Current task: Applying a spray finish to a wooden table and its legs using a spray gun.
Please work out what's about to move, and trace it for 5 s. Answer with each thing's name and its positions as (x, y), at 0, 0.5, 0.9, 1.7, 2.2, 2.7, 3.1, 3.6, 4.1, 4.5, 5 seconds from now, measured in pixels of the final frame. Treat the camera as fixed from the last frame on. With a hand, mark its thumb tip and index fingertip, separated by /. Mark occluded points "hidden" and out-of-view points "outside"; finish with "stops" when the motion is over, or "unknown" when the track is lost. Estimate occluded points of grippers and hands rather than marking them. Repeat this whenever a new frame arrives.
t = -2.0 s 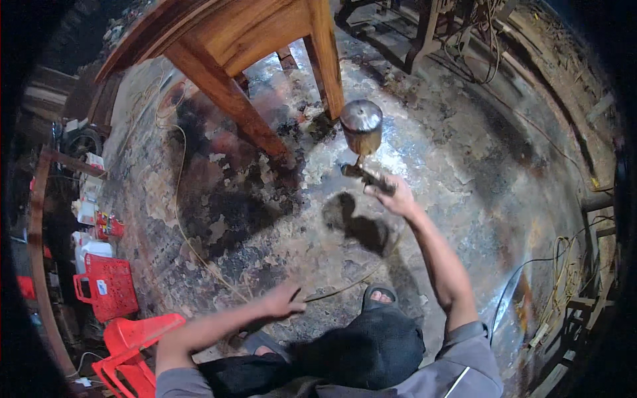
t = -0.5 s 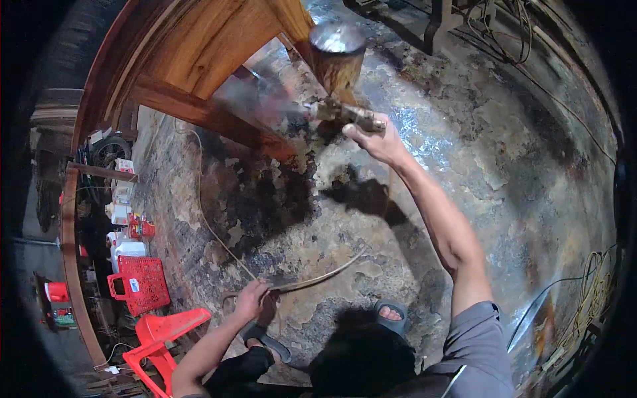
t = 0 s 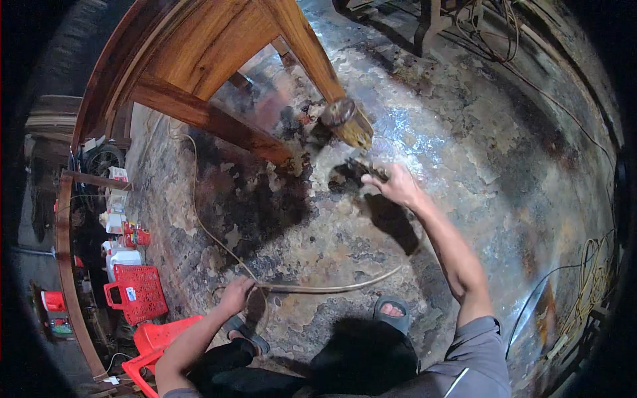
metal spray gun with paint cup: (355, 139) (358, 164) (327, 133) (373, 160) (388, 139) (410, 115) (287, 243) (321, 175) (300, 214) (286, 223) (234, 220)
long yellowish air hose: (263, 286) (246, 277) (249, 258) (247, 261) (247, 266) (248, 267) (249, 263) (247, 271) (247, 275) (235, 272) (243, 272)
left hand: (249, 292)/(254, 285) (225, 270)/(227, 266) (232, 254)/(236, 248) (231, 256)/(234, 250) (232, 262)/(234, 258) (234, 265)/(236, 260) (233, 260)/(234, 255) (231, 265)/(233, 260) (231, 266)/(233, 260) (220, 265)/(220, 260) (226, 265)/(228, 259)
right hand: (361, 179)/(368, 166) (333, 199)/(344, 193) (302, 169)/(309, 165) (340, 182)/(355, 184) (345, 181)/(359, 175) (350, 168)/(364, 168) (245, 285)/(267, 213) (304, 217)/(319, 206) (269, 250)/(279, 237) (268, 258)/(274, 249) (219, 253)/(232, 238)

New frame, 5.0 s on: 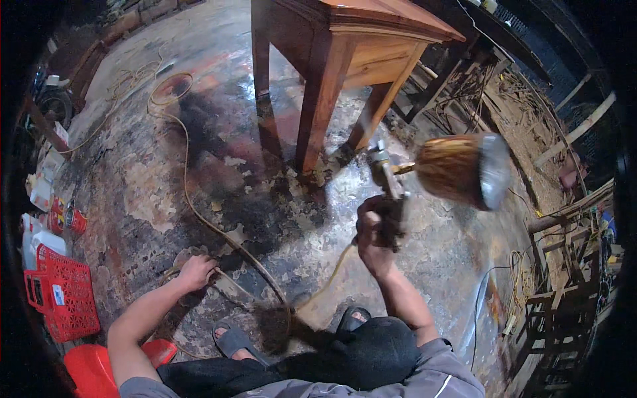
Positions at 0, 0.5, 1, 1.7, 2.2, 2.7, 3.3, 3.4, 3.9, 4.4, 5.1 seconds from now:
metal spray gun with paint cup: (423, 174) (427, 163) (508, 188) (478, 163) (437, 157) (470, 153) (490, 160) (483, 155) (479, 146) (477, 134) (469, 123)
long yellowish air hose: (235, 282) (239, 282) (239, 273) (247, 284) (241, 284) (253, 272) (258, 271) (256, 270) (262, 277) (271, 265) (298, 280)
left hand: (214, 272)/(215, 265) (220, 270)/(221, 264) (219, 272)/(220, 267) (227, 275)/(228, 270) (227, 275)/(229, 271) (234, 270)/(236, 264) (240, 273)/(241, 267) (238, 271)/(240, 265) (248, 277)/(249, 271) (261, 269)/(258, 263) (293, 286)/(288, 282)
right hand: (353, 215)/(361, 204) (379, 210)/(383, 198) (466, 228)/(448, 190) (445, 194)/(432, 190) (418, 180)/(413, 185) (450, 165)/(446, 157) (480, 158)/(467, 152) (471, 157)/(459, 153) (468, 154)/(461, 149) (469, 144)/(459, 149) (463, 139)/(456, 136)

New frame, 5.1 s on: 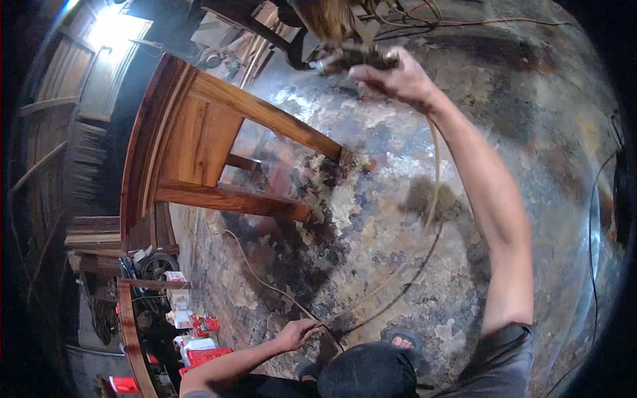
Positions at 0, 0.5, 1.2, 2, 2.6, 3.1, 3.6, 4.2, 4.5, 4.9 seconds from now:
metal spray gun with paint cup: (338, 42) outside (424, 212) hidden hidden (39, 232) (90, 298) (251, 288) (294, 275) (256, 303)
long yellowish air hose: (326, 321) (320, 316) (326, 326) (195, 355) (149, 330) (143, 268) (162, 217) (222, 213) (239, 220) (239, 221)
left hand: (318, 330)/(318, 326) (312, 326)/(313, 320) (315, 323)/(311, 318) (188, 335)/(185, 336) (145, 315)/(147, 313) (133, 262)/(136, 261) (153, 207)/(155, 204) (216, 207)/(223, 196) (234, 219)/(242, 209) (235, 217)/(243, 209)
right hand: (349, 75)/(357, 70) (337, 12)/(339, 23) (403, 283)/(409, 248) unknown

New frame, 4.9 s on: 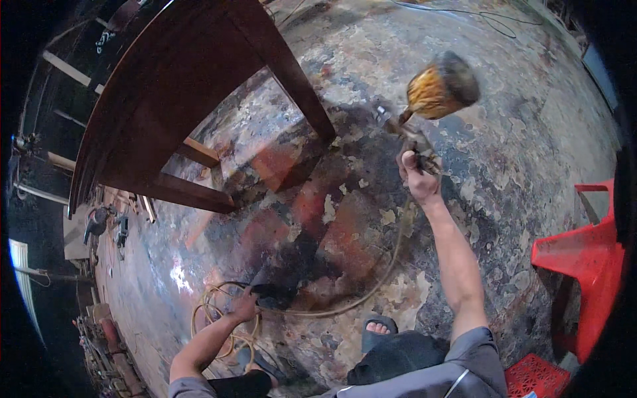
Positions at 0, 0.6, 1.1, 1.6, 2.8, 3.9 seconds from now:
metal spray gun with paint cup: (423, 107) (418, 92) (373, 165) (348, 161) (269, 158) (291, 172)
long yellowish air hose: (267, 311) (248, 326) (250, 329) (258, 327) (231, 303) (240, 291)
left hand: (259, 312)/(256, 294) (238, 320)/(234, 313) (235, 322)/(239, 306) (241, 317)/(247, 307) (234, 276)/(233, 269) (238, 275)/(239, 268)
right hand: (403, 152)/(400, 157) (381, 150)/(379, 152) (353, 198)/(364, 196) (308, 198)/(324, 192) (243, 179)/(259, 172) (264, 189)/(283, 190)

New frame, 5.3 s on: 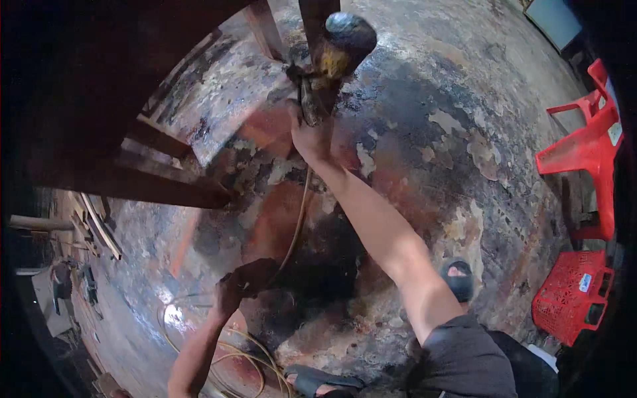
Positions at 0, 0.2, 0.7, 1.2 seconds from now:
metal spray gun with paint cup: (326, 68) (340, 57) (304, 97) (365, 79)
long yellowish air hose: (267, 284) (265, 280) (257, 300) (264, 280)
right hand: (288, 106)/(297, 102) (290, 88)/(295, 86) (277, 139)/(286, 136) (304, 117)/(309, 105)

